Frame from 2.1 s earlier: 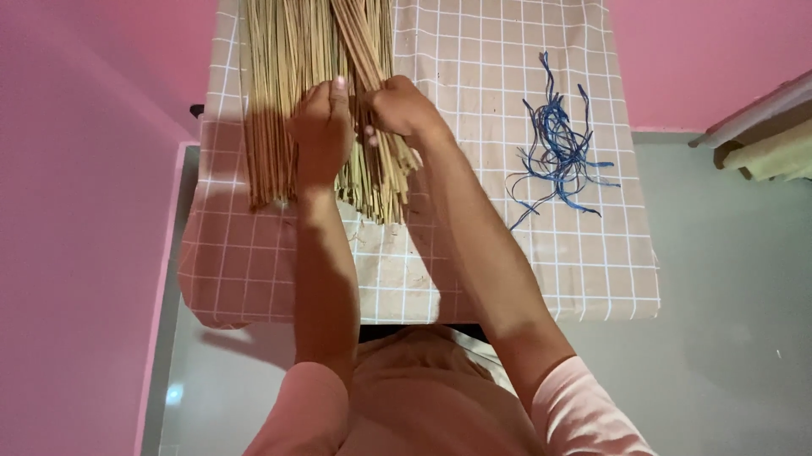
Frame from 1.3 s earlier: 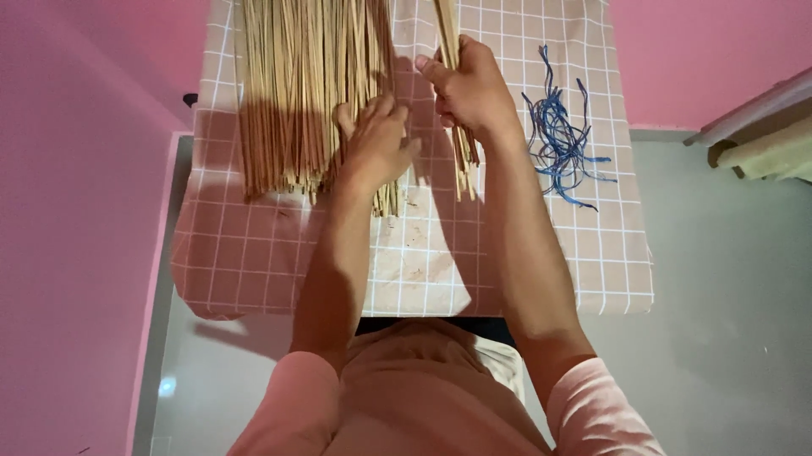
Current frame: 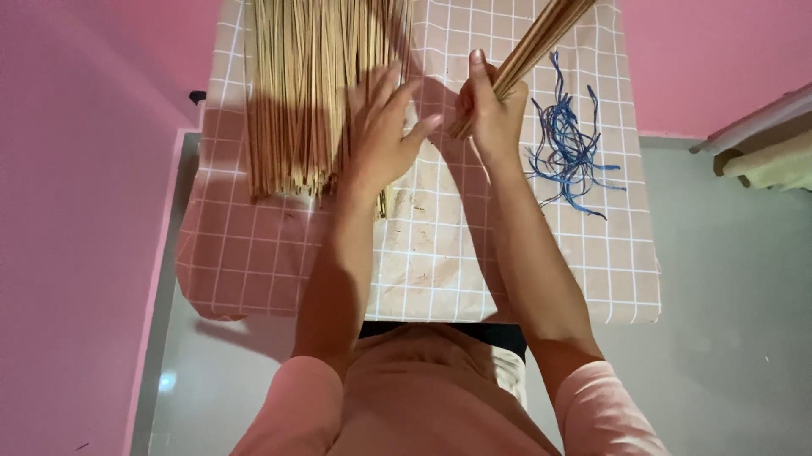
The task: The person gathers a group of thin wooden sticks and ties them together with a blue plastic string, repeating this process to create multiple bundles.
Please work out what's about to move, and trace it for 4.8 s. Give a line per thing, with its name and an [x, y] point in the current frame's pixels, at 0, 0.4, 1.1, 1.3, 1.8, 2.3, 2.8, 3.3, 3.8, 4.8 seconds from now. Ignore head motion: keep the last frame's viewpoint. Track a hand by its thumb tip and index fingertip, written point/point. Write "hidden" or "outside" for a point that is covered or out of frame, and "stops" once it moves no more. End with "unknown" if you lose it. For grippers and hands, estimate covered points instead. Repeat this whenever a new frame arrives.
bunch of thin wooden sticks: [518, 63] [510, 70] [445, 53] [441, 54] [430, 60] [427, 54] [413, 53] [427, 59] [428, 57] [439, 58]
left hand: [438, 123]/[420, 85] [483, 125]/[487, 111] [452, 94]/[464, 84] [451, 96]/[457, 81] [446, 93]/[452, 86] [443, 92]/[449, 89] [439, 89]/[441, 84] [448, 95]/[449, 87] [440, 89]/[444, 82] [455, 101]/[450, 87]
right hand: [476, 55]/[464, 93] [476, 50]/[451, 83] [465, 76]/[458, 81] [464, 74]/[458, 82] [504, 60]/[479, 67] [485, 71]/[466, 58] [490, 73]/[470, 88] [464, 80]/[450, 85] [481, 70]/[467, 78] [475, 73]/[463, 81]

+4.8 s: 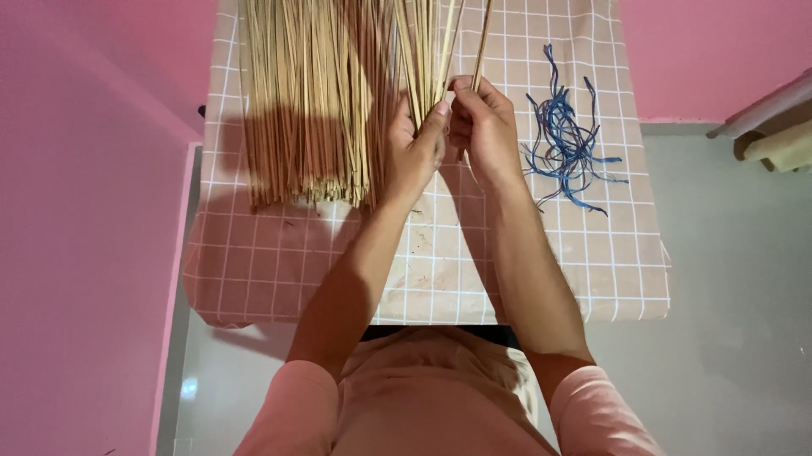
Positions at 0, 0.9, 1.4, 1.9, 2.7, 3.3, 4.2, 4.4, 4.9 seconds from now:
bunch of thin wooden sticks: [426, 70] [419, 72] [414, 69] [415, 72] [415, 72] [428, 73] [448, 73] [449, 73] [435, 73]
left hand: [444, 110]/[440, 97] [434, 106]/[441, 99] [429, 107]/[400, 92] [437, 107]/[429, 92] [438, 106]/[402, 93] [452, 113]/[445, 93] [460, 115]/[463, 108] [458, 115]/[463, 106] [448, 107]/[452, 96]
right hand: [461, 83]/[451, 90] [466, 83]/[452, 90] [498, 70]/[481, 84] [487, 68]/[465, 84] [482, 66]/[474, 102] [462, 79]/[453, 83] [478, 73]/[469, 79] [477, 71]/[463, 84] [476, 74]/[460, 88]

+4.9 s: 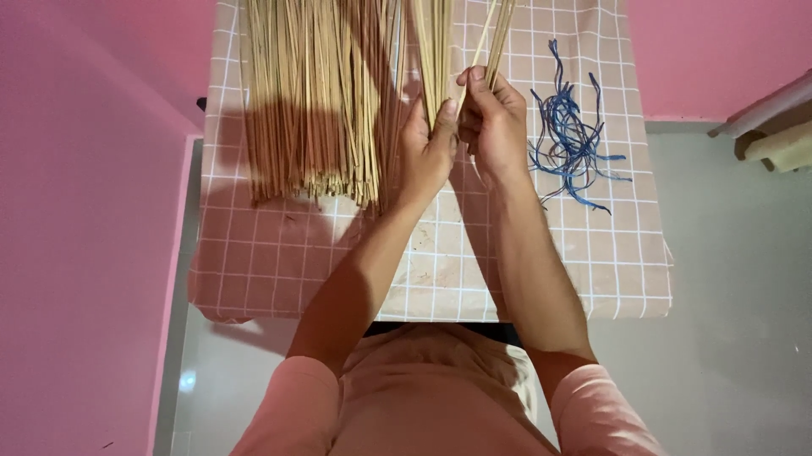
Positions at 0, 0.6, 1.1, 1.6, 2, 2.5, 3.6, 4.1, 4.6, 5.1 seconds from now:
bunch of thin wooden sticks: [438, 70] [417, 67] [422, 66] [423, 69] [418, 70] [422, 70] [423, 70] [436, 58] [507, 53] [500, 52]
left hand: [451, 104]/[455, 93] [433, 98]/[412, 82] [437, 99]/[447, 95] [447, 104]/[446, 100] [437, 99]/[445, 96] [450, 103]/[447, 90] [442, 97]/[447, 93] [443, 102]/[450, 98] [437, 96]/[447, 94] [448, 107]/[431, 83]
right hand: [480, 70]/[463, 85] [482, 66]/[465, 83] [507, 57]/[487, 101] [465, 77]/[457, 88] [489, 67]/[475, 79] [475, 72]/[462, 81] [486, 66]/[469, 81] [456, 80]/[447, 82] [480, 72]/[469, 82] [459, 81]/[451, 87]

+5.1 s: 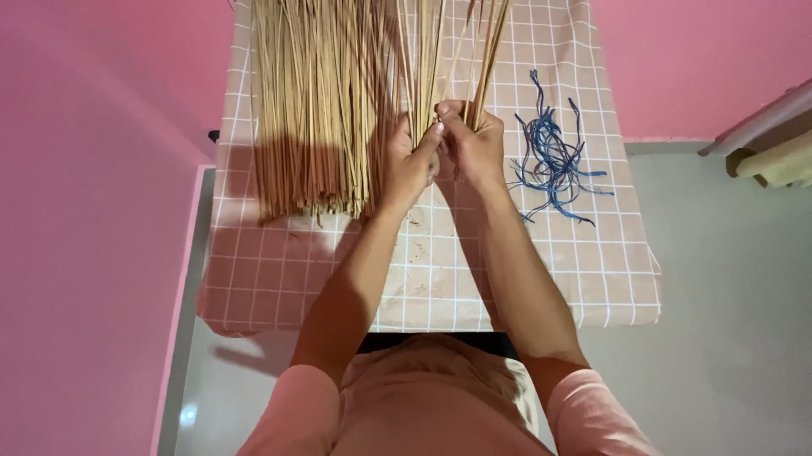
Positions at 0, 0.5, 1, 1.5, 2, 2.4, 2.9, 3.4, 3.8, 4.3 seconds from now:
bunch of thin wooden sticks: [483, 79] [500, 77] [482, 79] [525, 85] [500, 89] [492, 87] [507, 79] [474, 81] [483, 85] [476, 82]
left hand: [437, 128]/[422, 107] [431, 122]/[429, 118] [443, 127]/[445, 115] [410, 119]/[426, 121] [392, 121]/[406, 139] [385, 115]/[405, 140] [423, 115]/[433, 121] [422, 121]/[428, 115] [430, 117]/[439, 115] [424, 119]/[436, 112]
right hand: [447, 104]/[439, 110] [474, 93]/[463, 101] [458, 96]/[448, 108] [504, 90]/[483, 120] [439, 110]/[414, 135] [425, 115]/[407, 139] [470, 87]/[462, 103] [434, 111]/[426, 115] [442, 111]/[435, 114] [437, 112]/[429, 110]

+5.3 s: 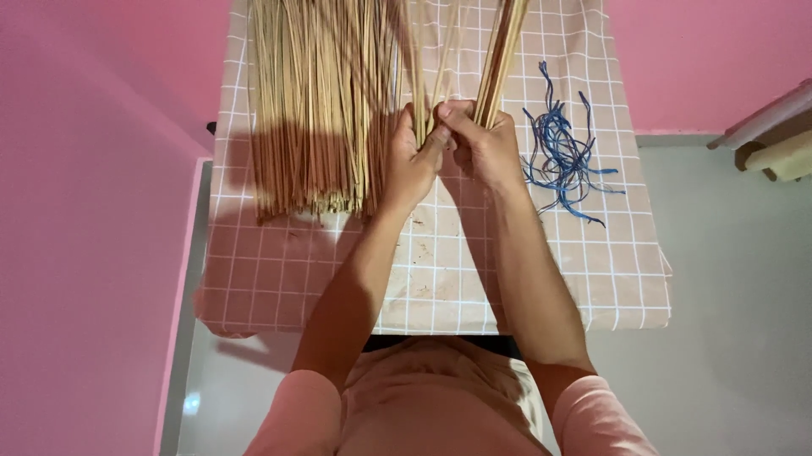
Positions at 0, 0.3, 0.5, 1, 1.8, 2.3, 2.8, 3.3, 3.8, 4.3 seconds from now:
bunch of thin wooden sticks: [494, 73] [500, 71] [512, 74] [496, 74] [486, 73] [511, 72] [493, 73] [494, 75] [521, 71] [519, 71]
left hand: [445, 126]/[437, 104] [427, 116]/[434, 114] [424, 114]/[423, 107] [432, 123]/[434, 103] [433, 120]/[437, 115] [435, 119]/[435, 112] [429, 117]/[440, 122] [446, 124]/[452, 125] [430, 117]/[444, 112] [458, 139]/[462, 120]
right hand: [447, 106]/[442, 112] [471, 90]/[460, 103] [481, 85]/[468, 98] [452, 101]/[443, 107] [449, 101]/[441, 107] [485, 83]/[470, 100] [468, 93]/[458, 104] [455, 100]/[445, 102] [493, 80]/[480, 94] [479, 86]/[470, 96]

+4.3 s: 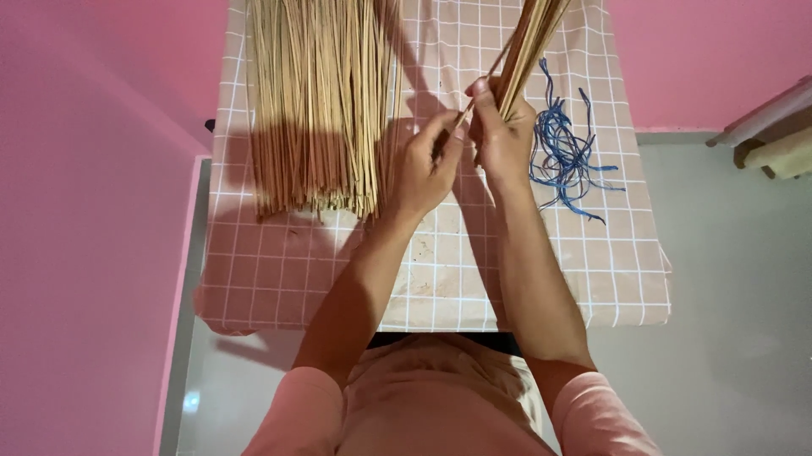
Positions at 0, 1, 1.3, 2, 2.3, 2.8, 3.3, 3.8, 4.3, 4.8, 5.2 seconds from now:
bunch of thin wooden sticks: [518, 70] [494, 75] [493, 74] [512, 73] [477, 72] [499, 69] [491, 70] [482, 69] [512, 71] [478, 69] [494, 61]
left hand: [457, 138]/[461, 119] [357, 116]/[349, 111] [348, 109]/[340, 101] [404, 93]/[409, 90] [423, 86]/[421, 83] [415, 81]/[418, 78] [412, 105]/[412, 108] [405, 120]/[399, 128] [450, 75]/[440, 78] [525, 61]/[500, 64] [553, 41]/[523, 66]
right hand: [478, 85]/[469, 95] [447, 106]/[442, 132] [446, 108]/[440, 134] [467, 94]/[458, 131] [426, 121]/[427, 121] [457, 101]/[445, 108] [451, 104]/[444, 121] [444, 109]/[445, 135] [465, 99]/[444, 116] [443, 118]/[444, 135] [432, 132]/[429, 127]

